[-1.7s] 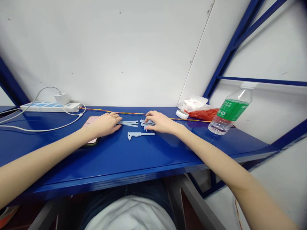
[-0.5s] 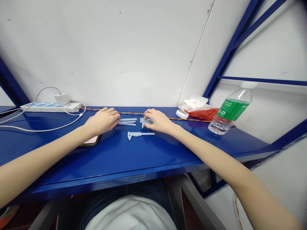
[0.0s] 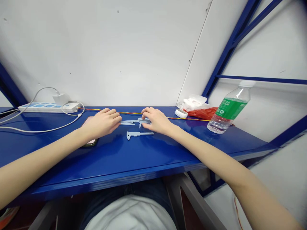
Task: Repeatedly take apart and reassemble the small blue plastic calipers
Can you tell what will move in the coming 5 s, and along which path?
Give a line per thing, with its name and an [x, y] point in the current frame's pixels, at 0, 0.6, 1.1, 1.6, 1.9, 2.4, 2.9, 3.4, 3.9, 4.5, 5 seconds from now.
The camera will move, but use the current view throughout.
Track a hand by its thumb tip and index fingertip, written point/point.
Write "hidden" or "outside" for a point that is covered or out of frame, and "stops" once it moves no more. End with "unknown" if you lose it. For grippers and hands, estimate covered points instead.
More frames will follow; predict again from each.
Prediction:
light blue caliper main scale: [129, 121] [130, 122] [130, 122] [131, 122] [126, 120] [130, 122] [130, 123] [132, 121] [133, 129] stops
light blue caliper sliding jaw: [143, 121] [137, 124] [138, 125] [136, 124] [138, 120] [135, 124] [134, 125] [138, 122] [138, 130] stops
left hand: [121, 122]/[117, 123] [126, 126]/[121, 128] [126, 125]/[122, 127] [126, 125]/[123, 125] [124, 124]/[120, 121] [127, 126]/[125, 125] [119, 126]/[124, 127] [122, 126]/[121, 128] [119, 125]/[118, 123] [116, 122]/[114, 125] [115, 122]/[114, 124]
right hand: [144, 123]/[143, 121] [136, 128]/[137, 124] [136, 129]/[137, 124] [136, 128]/[137, 125] [140, 123]/[141, 122] [135, 128]/[136, 125] [133, 127]/[134, 125] [136, 125]/[138, 123] [137, 130]/[139, 130] [147, 124]/[147, 123] [146, 126]/[148, 127]

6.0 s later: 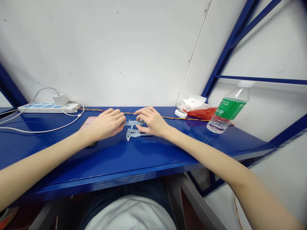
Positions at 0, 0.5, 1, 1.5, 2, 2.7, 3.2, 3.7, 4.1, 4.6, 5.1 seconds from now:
light blue caliper main scale: [128, 123] [129, 122] [131, 122] [130, 125] [127, 116] [133, 126] stops
left hand: [124, 123]/[121, 124] [125, 122]/[123, 122] [127, 127]/[124, 125] [124, 128]/[124, 127] [117, 118]/[116, 120] [114, 122]/[114, 121] [91, 131]/[97, 111] [89, 120]/[91, 109] [83, 114]/[85, 108] [85, 115]/[86, 108] [86, 114]/[87, 108]
right hand: [137, 125]/[137, 123] [136, 124]/[138, 122] [136, 125]/[138, 122] [134, 127]/[135, 125] [137, 122]/[140, 120] [137, 125]/[139, 124] [140, 121]/[142, 122] [138, 123]/[140, 123] [131, 130]/[131, 127] [127, 130]/[128, 127] [128, 130]/[128, 127]

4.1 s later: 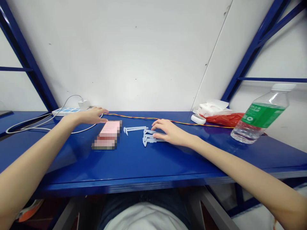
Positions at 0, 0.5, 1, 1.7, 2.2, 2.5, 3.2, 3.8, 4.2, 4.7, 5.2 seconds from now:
left hand: [108, 119]/[109, 113] [109, 120]/[108, 114] [110, 119]/[110, 113] [107, 127]/[112, 114] [114, 129]/[120, 116] [113, 126]/[117, 114] [108, 116]/[109, 108] [110, 115]/[112, 113] [110, 116]/[113, 113] [117, 121]/[120, 117] [131, 130]/[130, 130]
right hand: [153, 136]/[152, 133] [150, 136]/[149, 133] [150, 136]/[149, 133] [149, 137]/[149, 134] [150, 137]/[149, 134] [150, 137]/[149, 134] [152, 135]/[151, 133] [156, 129]/[155, 131] [156, 129]/[156, 132] [157, 128]/[157, 130] [163, 125]/[163, 124]

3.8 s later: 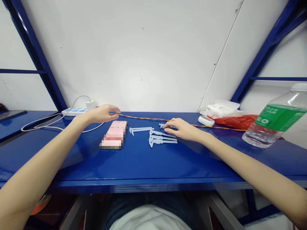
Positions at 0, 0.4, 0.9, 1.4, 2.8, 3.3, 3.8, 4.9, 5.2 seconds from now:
light blue caliper main scale: [141, 128] [141, 128] [141, 128] [145, 128] [146, 123] [146, 123] [150, 127] [154, 132] [153, 129]
light blue caliper sliding jaw: hidden hidden hidden [166, 125] [162, 124] [162, 124] [159, 127] [159, 132] [159, 130]
left hand: [119, 116]/[120, 114] [119, 116]/[120, 114] [125, 121]/[127, 117] [138, 131]/[138, 130] [137, 124]/[135, 125] [139, 123]/[136, 125] [146, 127]/[143, 128] [148, 134]/[149, 134] [142, 130]/[148, 128]
right hand: [164, 130]/[163, 132] [164, 130]/[164, 133] [165, 129]/[164, 131] [171, 126]/[171, 125] [169, 123]/[169, 125] [169, 122]/[168, 125] [162, 130]/[161, 127] [161, 131]/[161, 132] [162, 129]/[162, 129]

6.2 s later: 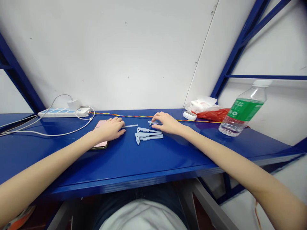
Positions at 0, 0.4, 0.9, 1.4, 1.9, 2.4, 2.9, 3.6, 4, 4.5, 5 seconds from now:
light blue caliper main scale: [130, 126] [131, 130] [131, 128] [133, 121] [133, 120] [133, 122] [138, 124] [138, 125] [138, 129] [136, 119] [143, 127]
light blue caliper sliding jaw: [153, 123] [153, 124] [150, 123] [147, 120] [147, 119] [142, 121] [143, 125] [143, 126] [142, 129] [145, 121] [147, 128]
left hand: [124, 130]/[123, 128] [122, 131]/[121, 133] [123, 128]/[122, 130] [125, 123]/[123, 124] [126, 122]/[124, 123] [129, 123]/[126, 124] [133, 126]/[131, 124] [134, 128]/[133, 125] [131, 130]/[132, 130] [125, 121]/[126, 119] [132, 130]/[131, 131]
right hand: [152, 126]/[152, 124] [160, 123]/[159, 125] [158, 121]/[157, 124] [156, 119]/[154, 120] [156, 118]/[154, 120] [153, 119]/[151, 121] [145, 126]/[147, 125] [145, 127]/[147, 126] [144, 129]/[145, 129] [148, 123]/[150, 123] [148, 130]/[150, 129]

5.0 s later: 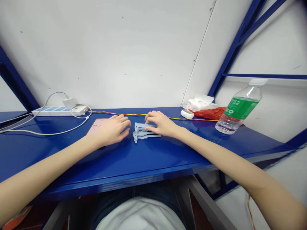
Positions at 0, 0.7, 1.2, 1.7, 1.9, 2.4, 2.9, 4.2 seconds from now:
light blue caliper main scale: hidden hidden hidden hidden hidden hidden [142, 132] [136, 125]
light blue caliper main scale: [142, 129] [142, 129] [142, 129] [142, 129] [142, 129] [139, 124] [131, 117] hidden
light blue caliper sliding jaw: [147, 130] [147, 130] [147, 130] [147, 130] [147, 130] [143, 125] [149, 120] hidden
light blue caliper main scale: [140, 125] [141, 128] [139, 120] [127, 119] stops
light blue caliper sliding jaw: [144, 126] [145, 129] [143, 121] [152, 119] [152, 122] hidden hidden hidden
left hand: [128, 128]/[128, 130] [124, 125]/[123, 128] [135, 122]/[131, 128] [119, 116]/[115, 120] [120, 119]/[117, 122] [134, 125]/[131, 130] [123, 117]/[118, 123] [131, 126]/[127, 131]
right hand: [145, 129]/[147, 127] [144, 130]/[146, 129] [141, 124]/[143, 122] [152, 121]/[153, 120] [147, 125]/[147, 125] [144, 127]/[144, 126] [150, 122]/[150, 121] [145, 127]/[145, 128]

